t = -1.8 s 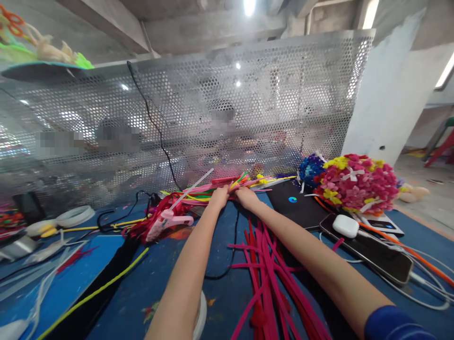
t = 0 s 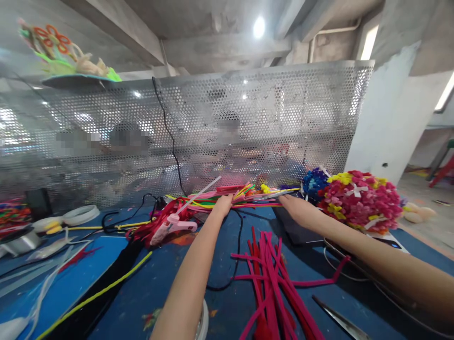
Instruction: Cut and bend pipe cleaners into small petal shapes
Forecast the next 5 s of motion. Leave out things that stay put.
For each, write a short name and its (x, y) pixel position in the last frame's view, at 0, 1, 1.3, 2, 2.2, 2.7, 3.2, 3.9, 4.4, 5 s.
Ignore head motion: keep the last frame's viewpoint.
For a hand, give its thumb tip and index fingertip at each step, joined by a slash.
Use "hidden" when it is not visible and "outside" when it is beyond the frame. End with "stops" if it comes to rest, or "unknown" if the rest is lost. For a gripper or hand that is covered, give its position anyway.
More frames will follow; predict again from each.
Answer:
yellow pipe cleaner: (265, 196) (289, 285) stops
right hand: (286, 210)/(279, 208) (305, 219)/(300, 218) (297, 213)/(292, 211) (259, 200)/(258, 201) (264, 198)/(263, 197) (273, 200)/(266, 202) (309, 200)/(298, 194) (309, 205)/(299, 202) stops

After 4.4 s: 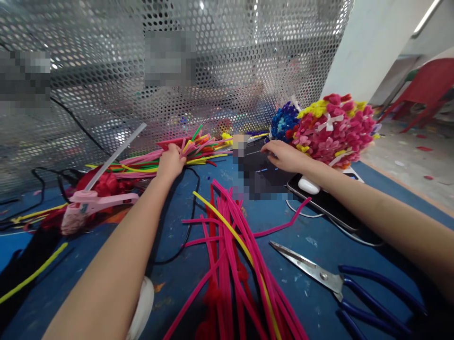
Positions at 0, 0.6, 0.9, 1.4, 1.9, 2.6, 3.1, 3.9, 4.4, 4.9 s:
left hand: (183, 158)/(179, 151) (188, 154)/(189, 155) (188, 155)/(190, 152) (194, 159)/(195, 157) (193, 157)/(197, 158) (193, 157)/(196, 160) (192, 158)/(196, 160) (192, 160)/(196, 163) stops
right hand: (271, 156)/(261, 155) (272, 154)/(260, 151) (272, 154)/(260, 150) (271, 155)/(261, 152) (271, 154)/(261, 152) (274, 142)/(265, 139) (274, 144)/(265, 143) (274, 157)/(259, 149) (280, 159)/(265, 156) (279, 159)/(270, 163)

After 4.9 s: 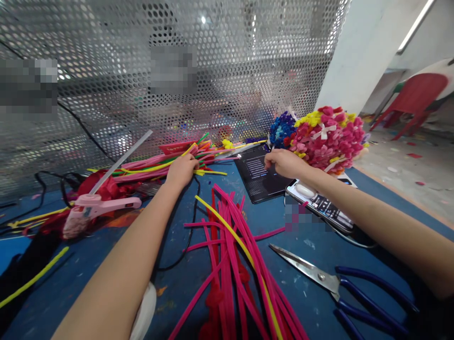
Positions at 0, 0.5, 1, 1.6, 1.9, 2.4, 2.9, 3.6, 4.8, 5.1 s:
magenta pipe cleaner: hidden hidden hidden hidden hidden hidden hidden hidden (226, 173) (215, 168)
right hand: (278, 165)/(269, 168) (278, 164)/(270, 168) (295, 168)/(284, 174) (293, 167)/(283, 172) (284, 166)/(277, 170) (225, 169)/(223, 168) (215, 164)/(216, 160) (205, 162)/(205, 162) (266, 173)/(268, 178) (280, 186)/(289, 191)

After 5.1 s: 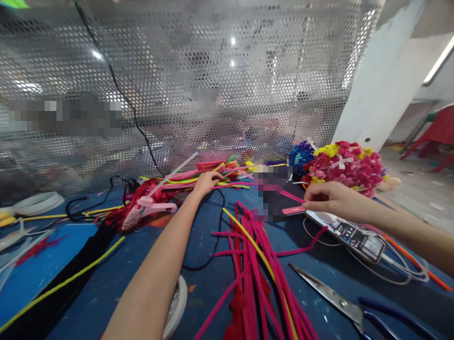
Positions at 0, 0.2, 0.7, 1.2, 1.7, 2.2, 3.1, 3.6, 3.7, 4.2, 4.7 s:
multicolored pipe cleaner bundle: (209, 174) (209, 174) (202, 182) stops
magenta pipe cleaner: (245, 184) (236, 194) (209, 315) (231, 329) hidden hidden hidden hidden hidden hidden hidden
light pink pipe cleaner: (289, 195) (297, 208) (360, 309) (372, 248) (239, 172) (201, 170) (194, 177) hidden hidden hidden hidden
left hand: (219, 180)/(223, 179) (222, 177)/(225, 178) (216, 212)/(217, 204) outside/(228, 296) outside/(265, 274) outside/(279, 293) (278, 316)/(280, 285) (274, 308)/(266, 269) (271, 310)/(274, 275) (266, 323)/(275, 285) (275, 311)/(279, 278)
right hand: (302, 205)/(310, 211) (308, 222)/(321, 229) (361, 328)/(377, 334) (407, 288)/(392, 273) (254, 171)/(255, 172) (206, 169)/(208, 163) (207, 180)/(209, 173) (180, 192)/(181, 185) (181, 191)/(182, 185) (181, 193)/(183, 187) (184, 187)/(184, 181)

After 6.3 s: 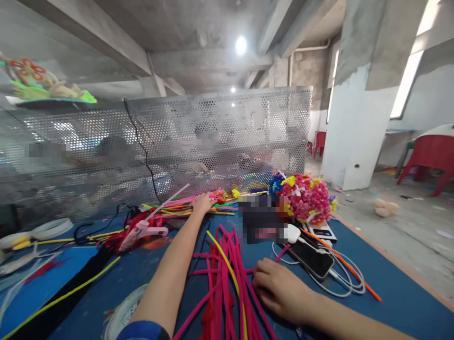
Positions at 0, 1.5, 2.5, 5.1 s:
flat red packet: (206, 196) (58, 280) stops
left hand: (216, 200)/(213, 195) (156, 233)/(160, 228) (208, 208)/(207, 204) (205, 211)/(207, 207)
right hand: (261, 292)/(258, 295) (257, 295)/(257, 302) (261, 293)/(258, 300) (201, 216)/(197, 211)

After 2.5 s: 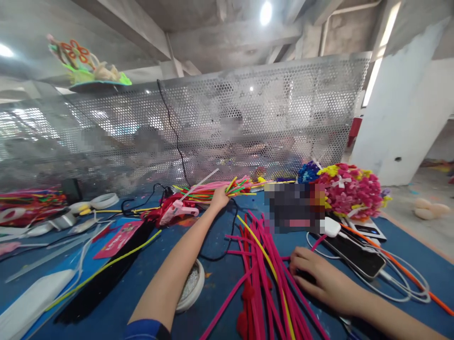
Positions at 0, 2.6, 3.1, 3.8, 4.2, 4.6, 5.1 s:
small bunch of red pipe cleaners: hidden hidden hidden (250, 179) (324, 168) (297, 215) (269, 262)
left hand: (234, 191)/(233, 187) (232, 193)/(233, 190) (233, 193)/(234, 190) (236, 198)/(237, 196) unknown
right hand: (298, 276)/(295, 283) (231, 197)/(227, 193) (230, 194)/(229, 192) (262, 169)/(261, 172) (358, 211)/(334, 195) unknown

